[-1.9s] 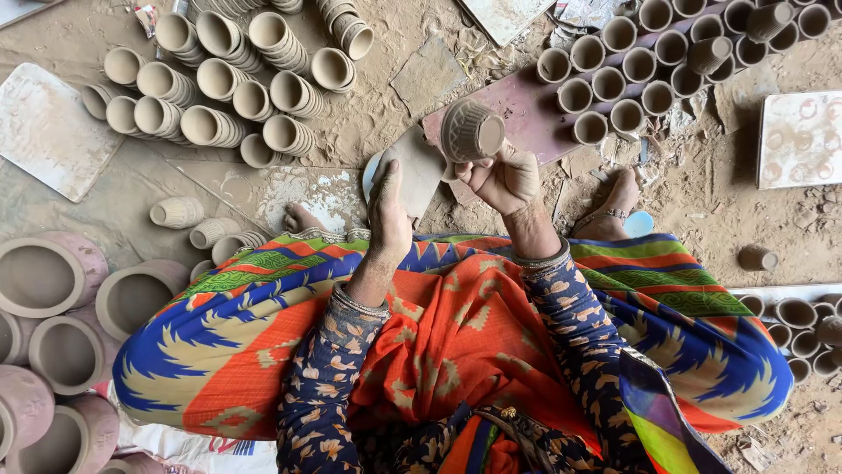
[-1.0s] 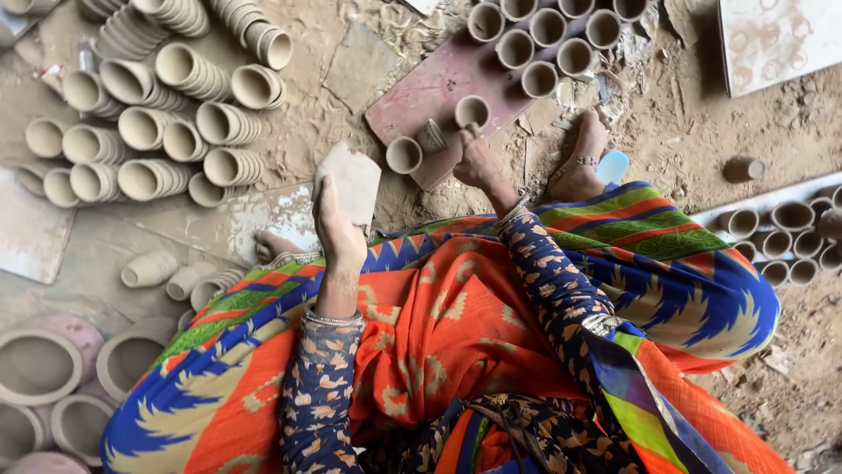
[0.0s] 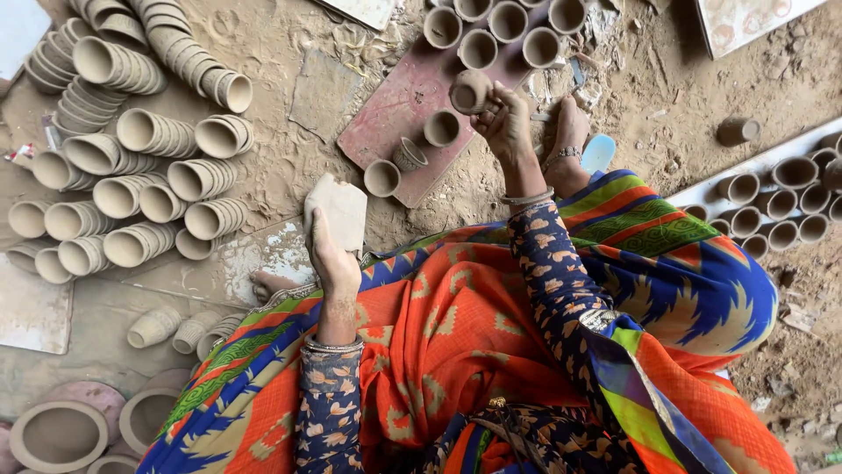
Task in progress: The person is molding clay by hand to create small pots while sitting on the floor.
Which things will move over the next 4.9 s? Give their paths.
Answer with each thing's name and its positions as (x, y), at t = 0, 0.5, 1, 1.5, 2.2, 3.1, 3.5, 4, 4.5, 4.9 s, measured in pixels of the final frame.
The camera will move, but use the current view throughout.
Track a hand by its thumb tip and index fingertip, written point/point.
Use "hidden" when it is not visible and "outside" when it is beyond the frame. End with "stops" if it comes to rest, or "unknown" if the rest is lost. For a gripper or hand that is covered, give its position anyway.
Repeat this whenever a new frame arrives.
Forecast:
small patterned clay cup: (470, 92) (408, 100) (415, 154) (361, 148) (353, 183) (349, 240) (361, 223) (345, 232) (369, 215) (399, 173)
flat grey smoothing sheet: (338, 215) (338, 214) (346, 211) (339, 206) (315, 210) (302, 201) (298, 205) (309, 191) (309, 211) (313, 214)
left hand: (314, 208)/(327, 177) (313, 215)/(324, 187) (321, 210)/(322, 189) (312, 211)/(317, 190) (290, 204)/(300, 169) (278, 219)/(298, 186) (279, 222)/(293, 183) (289, 213)/(311, 185) (281, 223)/(301, 191) (280, 226)/(293, 180)
right hand: (497, 85)/(491, 92) (443, 84)/(424, 91) (433, 104)/(440, 132) (417, 124)/(376, 137) (402, 162)/(363, 162) (360, 243)/(350, 201) (354, 254)/(345, 196) (348, 267)/(340, 204) (375, 264)/(350, 192) (425, 151)/(365, 164)

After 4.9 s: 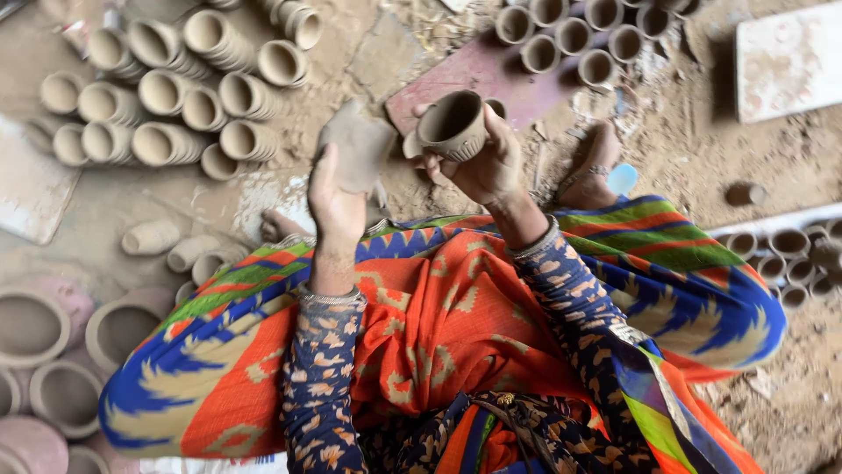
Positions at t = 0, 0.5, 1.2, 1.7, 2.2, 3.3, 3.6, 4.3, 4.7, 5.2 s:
small patterned clay cup: (453, 126) (517, 137) (511, 123) (471, 112) (390, 148) (420, 140) (422, 141) (425, 143) (428, 154) (444, 145)
flat grey smoothing sheet: (357, 145) (369, 143) (372, 148) (376, 149) (355, 140) (404, 149) (409, 161) (406, 168) (400, 163) (436, 198)
left hand: (324, 144)/(345, 107) (335, 139)/(353, 114) (348, 143)/(361, 124) (354, 142)/(363, 126) (357, 149)/(366, 111) (405, 137)/(394, 105) (406, 146)/(393, 118) (416, 153)/(397, 115) (410, 151)/(408, 128) (450, 190)/(425, 150)
right hand: (492, 105)/(424, 108) (539, 86)/(481, 129) (549, 74)/(476, 135) (520, 78)/(440, 100) (409, 160)/(408, 154) (426, 172)/(424, 165) (431, 168)/(425, 158) (436, 174)/(427, 164) (429, 191)/(422, 182) (454, 173)/(438, 164)

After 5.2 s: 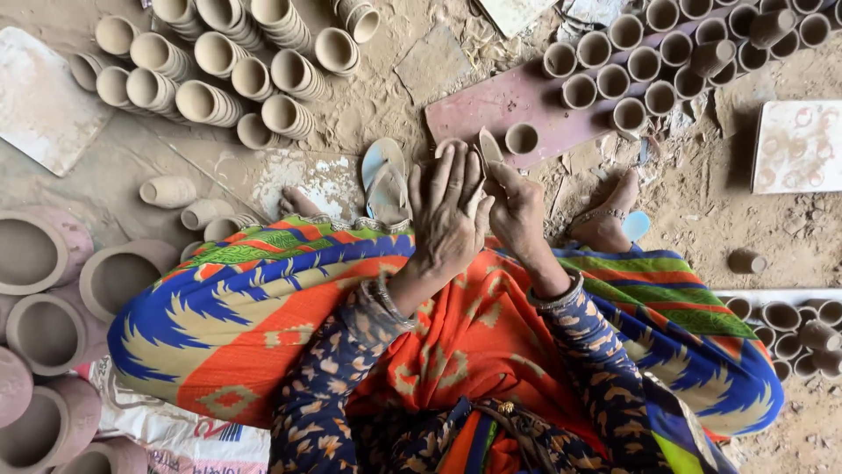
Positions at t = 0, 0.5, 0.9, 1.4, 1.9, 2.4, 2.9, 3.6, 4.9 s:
small patterned clay cup: (488, 151) (467, 165) (479, 158) (478, 156) (467, 161) (468, 158) (465, 163) (513, 158) (479, 126)
flat grey smoothing sheet: (474, 200) (399, 131) (456, 211) (387, 190) (383, 180) (398, 190) (381, 181) (447, 137) (433, 78)
left hand: (489, 195)/(471, 153) (381, 129)/(409, 94) (469, 196)/(462, 151) (465, 172)/(450, 137) (446, 171)/(440, 134) (456, 193)/(446, 160) (445, 172)/(437, 144) (451, 152)/(470, 114) (420, 116)/(452, 47)
right hand: (491, 180)/(479, 168) (487, 194)/(479, 180) (489, 187)/(484, 169) (478, 186)/(474, 174) (470, 189)/(468, 178) (461, 189)/(462, 174) (469, 186)/(465, 176) (526, 191)/(519, 176) (496, 162)/(489, 145)

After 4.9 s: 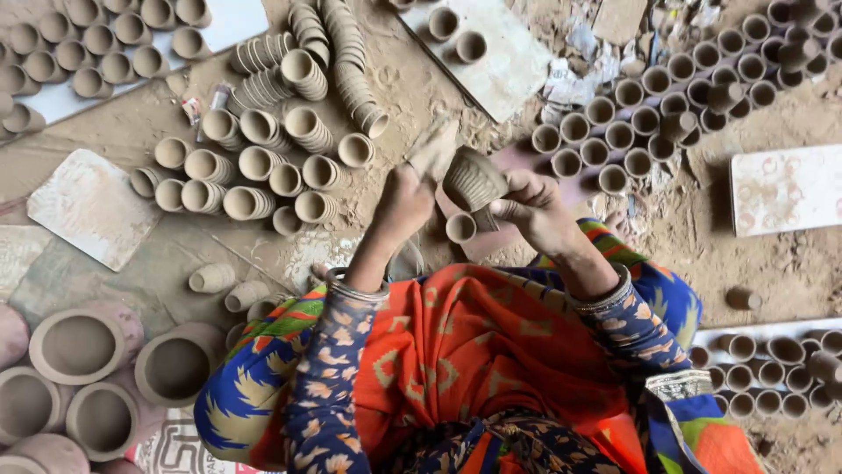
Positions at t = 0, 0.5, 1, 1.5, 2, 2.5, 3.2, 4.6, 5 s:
small patterned clay cup: (474, 180) (482, 167) (498, 159) (493, 155) (502, 153) (495, 159) (499, 163) (516, 169) (512, 167)
flat grey smoothing sheet: (434, 147) (446, 117) (460, 125) (454, 135) (468, 132) (469, 127) (470, 122) (432, 160) (434, 166)
left hand: (426, 177)/(447, 124) (443, 132)/(462, 103) (460, 140)/(488, 95) (472, 141)/(479, 88) (491, 121)/(506, 77) (487, 111)/(487, 59) (492, 108)/(491, 61) (516, 156)/(514, 105) (501, 150)/(501, 115)
right hand: (491, 208)/(484, 194) (500, 199)/(492, 190) (516, 181)/(509, 166) (501, 188)/(497, 172) (498, 178)/(499, 159) (486, 179)/(491, 181) (495, 177)/(494, 163) (501, 178)/(511, 183) (489, 193)/(498, 185)

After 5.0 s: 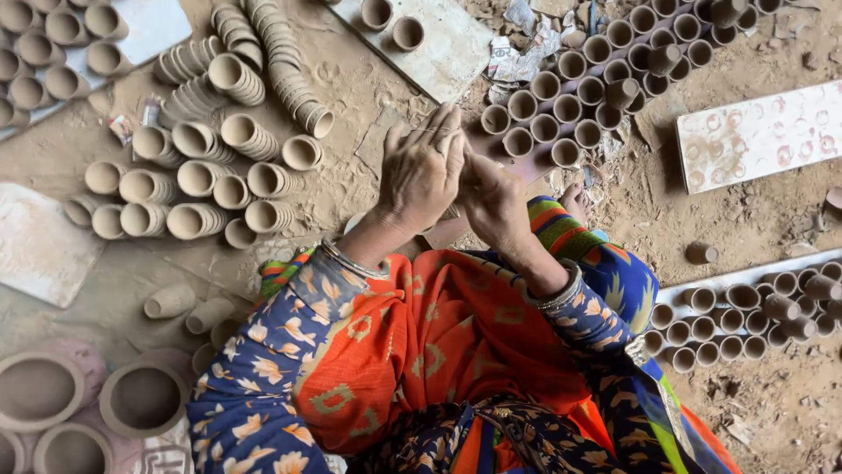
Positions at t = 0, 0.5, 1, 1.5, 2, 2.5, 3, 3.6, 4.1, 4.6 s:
small patterned clay cup: (472, 157) (465, 155) (458, 152) (476, 144) hidden hidden hidden (448, 145) (482, 135) (459, 156)
flat grey smoothing sheet: (392, 165) (394, 172) (402, 125) (382, 174) (380, 159) (384, 168) (384, 174) (404, 127) (398, 127) (436, 130)
left hand: (458, 141)/(454, 106) (484, 172)/(473, 121) (381, 108)/(410, 94) (470, 186)/(466, 134) (467, 158)/(463, 110) (471, 166)/(466, 125) (471, 169)/(462, 129) (412, 123)/(436, 109) (474, 173)/(476, 120) (455, 127)/(454, 70)
right hand: (452, 186)/(460, 176) (470, 162)/(467, 150) (467, 188)/(465, 175) (468, 173)/(466, 157) (460, 171)/(455, 148) (456, 168)/(451, 147) (454, 166)/(452, 145) (459, 182)/(452, 161) (470, 162)/(469, 139) (455, 173)/(452, 154)

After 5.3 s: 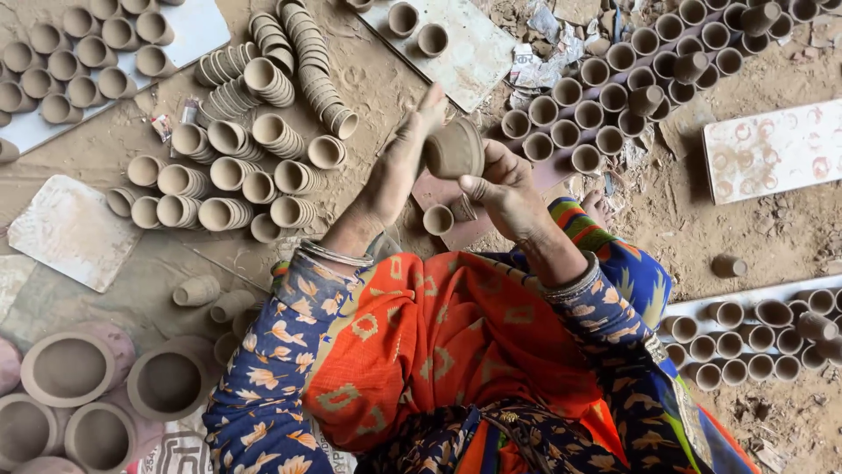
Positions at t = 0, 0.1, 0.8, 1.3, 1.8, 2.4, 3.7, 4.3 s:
small patterned clay cup: (453, 149) (457, 148) (472, 138) (472, 141) (485, 142) hidden (477, 141) (480, 127)
flat grey smoothing sheet: (429, 115) (432, 113) (419, 125) (425, 128) (394, 161) (403, 178) (422, 141) hidden
left hand: (410, 113)/(435, 83) (419, 113)/(446, 76) (398, 107)/(429, 67) (424, 123)/(443, 79) (479, 172)/(475, 127) (479, 178)/(476, 137) (436, 146)/(450, 94) (466, 139)/(442, 94)
right hand: (465, 178)/(462, 151) (470, 173)/(464, 156) (493, 164)/(474, 127) (502, 162)/(485, 126) (475, 166)/(474, 145) (473, 160)/(467, 149) (489, 172)/(482, 140) (478, 159)/(475, 146)

